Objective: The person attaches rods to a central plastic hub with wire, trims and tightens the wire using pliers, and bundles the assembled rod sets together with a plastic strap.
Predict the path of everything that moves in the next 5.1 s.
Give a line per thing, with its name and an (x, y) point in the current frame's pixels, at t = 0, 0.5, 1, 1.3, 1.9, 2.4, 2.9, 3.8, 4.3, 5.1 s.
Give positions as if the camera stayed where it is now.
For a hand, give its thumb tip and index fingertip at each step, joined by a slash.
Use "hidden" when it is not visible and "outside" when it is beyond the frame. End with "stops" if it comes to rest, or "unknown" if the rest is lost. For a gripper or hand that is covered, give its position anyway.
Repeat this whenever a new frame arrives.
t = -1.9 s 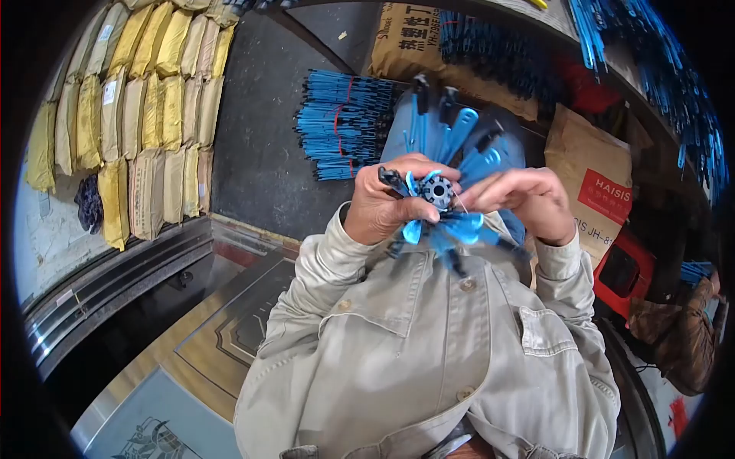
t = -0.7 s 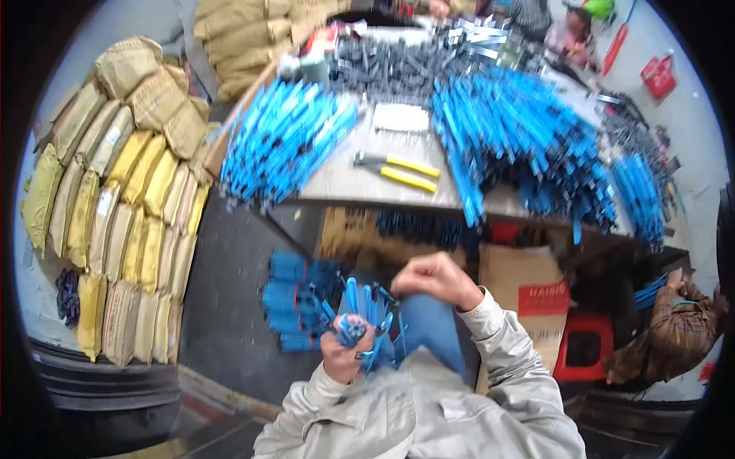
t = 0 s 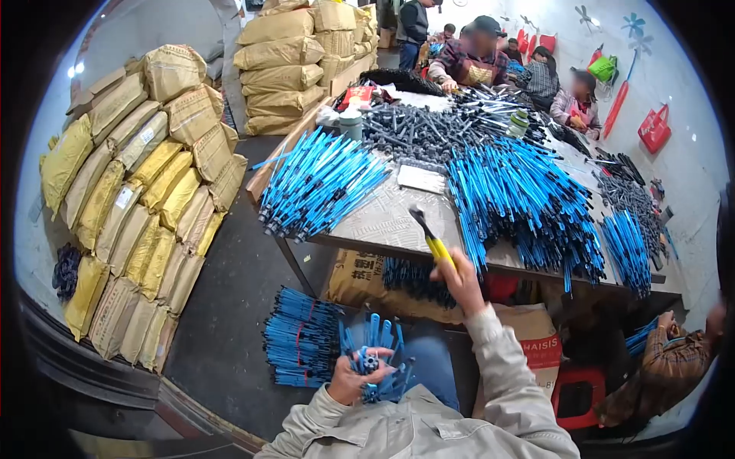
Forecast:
blue rod assembly with black hub: (370, 358) (378, 370) (374, 372) (376, 369) (381, 374) (377, 368) (385, 375) (378, 370) (377, 366) (385, 368)
yellow-handled pliers: (434, 243) (424, 344) (417, 348) (420, 355) (425, 373) (423, 359) (433, 378) (423, 375) (423, 370) (433, 363)
left hand: (385, 371)/(389, 352) (396, 383)/(392, 360) (393, 389)/(391, 362) (397, 387)/(395, 358) (397, 397)/(400, 369) (401, 388)/(395, 355) (400, 399)/(401, 371) (393, 390)/(398, 366) (400, 385)/(396, 360) (403, 389)/(398, 365)
right hand: (437, 264)/(437, 263) (434, 334)/(418, 328) (426, 342)/(418, 337) (429, 354)/(428, 345) (453, 392)/(438, 393) (435, 353)/(436, 347) (449, 395)/(435, 380) (444, 391)/(430, 361) (440, 381)/(430, 364) (458, 376)/(460, 363)

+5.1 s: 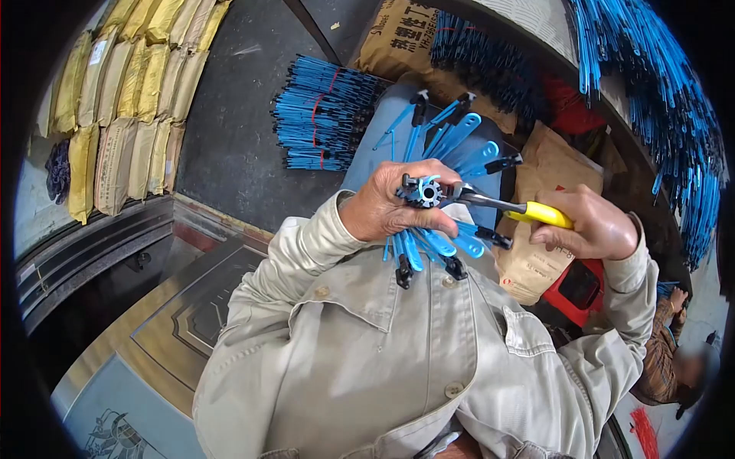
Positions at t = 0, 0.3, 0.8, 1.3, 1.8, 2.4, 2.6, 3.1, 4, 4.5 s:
blue rod assembly with black hub: (432, 189) (433, 192) (233, 14) hidden hidden hidden hidden hidden hidden hidden
yellow-handled pliers: (511, 208) (510, 205) (558, 33) outside outside stops
left hand: (452, 236)/(455, 189) (453, 235)/(449, 194) (218, 1)/outside unknown
right hand: (538, 245)/(545, 223) (531, 235)/(539, 219) (558, 51)/(572, 47) outside outside outside outside outside outside (425, 98)/(427, 87)

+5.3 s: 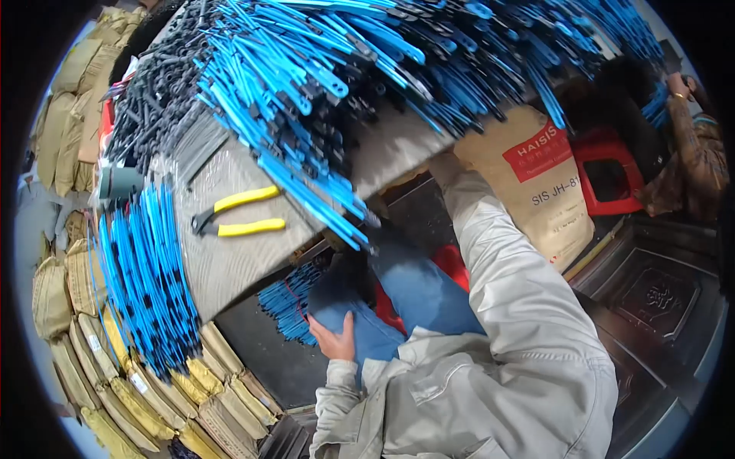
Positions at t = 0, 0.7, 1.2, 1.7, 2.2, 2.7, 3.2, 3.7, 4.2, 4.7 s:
red plastic strap: hidden (442, 192) (474, 251) (481, 309) (471, 277) (460, 245) (449, 214) (439, 384) outside (153, 390)
left hand: (350, 317)/(307, 315) (351, 313)/(312, 308) (405, 326)/(392, 315) (437, 307)/(441, 296) (331, 294)/(321, 288) (330, 287)/(322, 281) (339, 295)/(328, 286) (440, 407)/(443, 401) outside (186, 397)/(188, 387)
right hand: (417, 128)/(421, 124) (446, 191)/(443, 190) (474, 270)/(469, 266) (479, 307)/(472, 303) (411, 150)/(407, 147) (375, 123)/(372, 122) (448, 232)/(444, 235) (471, 407)/(456, 400) outside (97, 381)/(98, 370)

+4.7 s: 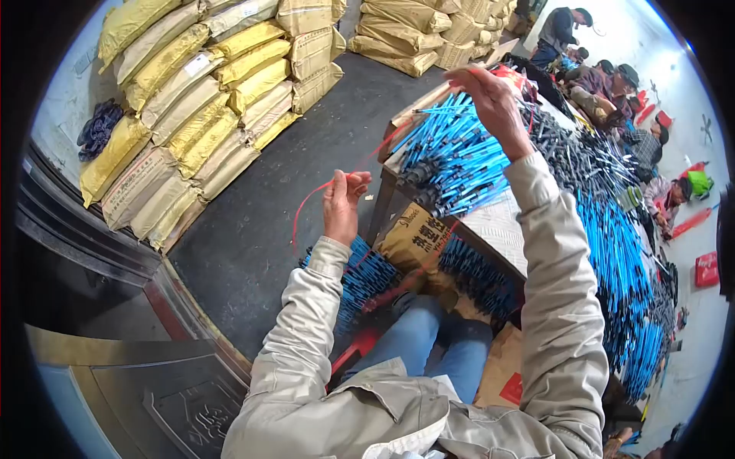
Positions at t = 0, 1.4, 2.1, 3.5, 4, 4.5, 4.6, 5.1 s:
bundle of assembled blue rod sets: (454, 155) (454, 155) (479, 180) (520, 166) (516, 131) (413, 377) (401, 408) (397, 417)
red plastic strap: (390, 138) (484, 137) (491, 156) (411, 167) (490, 194) (505, 310) (471, 332) (436, 328)
left hand: (335, 172)/(356, 179) (412, 138)/(422, 154) (445, 149)/(446, 166) (456, 156)/(460, 153) (485, 124)/(492, 117) (441, 345)/(433, 345) (414, 360)/(412, 365) (433, 341)/(428, 359)
right hand: (465, 74)/(454, 75) (547, 125)/(535, 128) (513, 189)/(508, 198) (562, 193)/(557, 181) (544, 151)/(532, 147) (480, 319)/(458, 316) (459, 345)/(437, 344) (441, 371)/(425, 374)

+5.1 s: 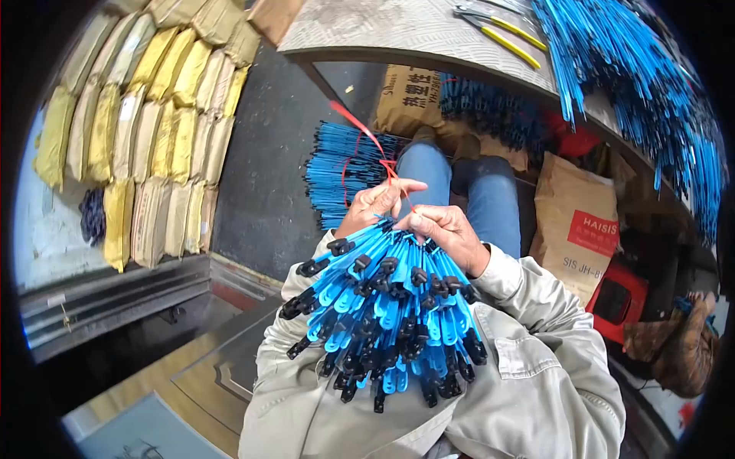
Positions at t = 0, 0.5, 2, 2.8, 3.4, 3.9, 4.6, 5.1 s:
bundle of assembled blue rod sets: (388, 298) (390, 289) (395, 261) (395, 257) (398, 253) (379, 241) (448, 212) (426, 225)
red plastic strap: (388, 170) (378, 143) (407, 164) (464, 159) (344, 170) (313, 187) (466, 221) (459, 228)
left hand: (395, 187)/(407, 213) (420, 197)/(438, 217) (420, 198)/(433, 217) (370, 168)/(383, 176) (336, 215)/(349, 210) (380, 185)/(391, 175) (419, 236)/(417, 239) (433, 274)/(437, 274)
right hand: (413, 221)/(399, 232) (399, 156)/(394, 162) (422, 160)/(408, 164) (447, 176)/(433, 175) (485, 221)/(474, 222) (454, 216)/(442, 218) (451, 162)/(444, 165) (417, 184)/(413, 184)

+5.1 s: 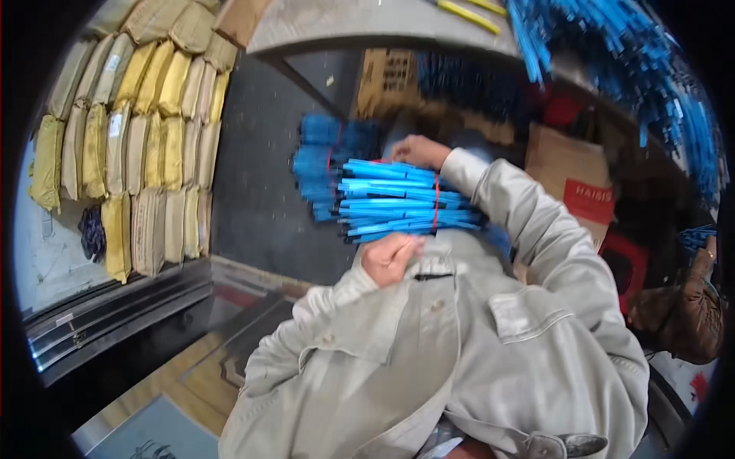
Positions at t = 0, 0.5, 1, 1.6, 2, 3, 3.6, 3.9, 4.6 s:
bundle of assembled blue rod sets: (404, 201) (415, 216) (424, 209) (438, 204) (442, 214) (418, 214) (421, 184) (427, 165) (432, 166)
red plastic strap: (436, 201) (431, 206) (422, 188) (430, 183) (433, 195) (425, 207) (423, 163) (426, 153) (426, 155)
left hand: (411, 247)/(416, 247) (424, 189)/(435, 181) (420, 142)/(410, 146) (438, 173)/(427, 174) (431, 184)/(421, 192) (431, 175)/(431, 182) (423, 114)/(420, 127) (413, 139)/(403, 155) (416, 109)/(423, 110)
right hand: (393, 162)/(390, 163) (394, 170)/(394, 168) (418, 133)/(413, 138) (441, 199)/(427, 211) (454, 201)/(446, 215) (404, 148)/(400, 165) (411, 205)/(409, 201) (416, 204)/(411, 197) (414, 161)/(412, 159)

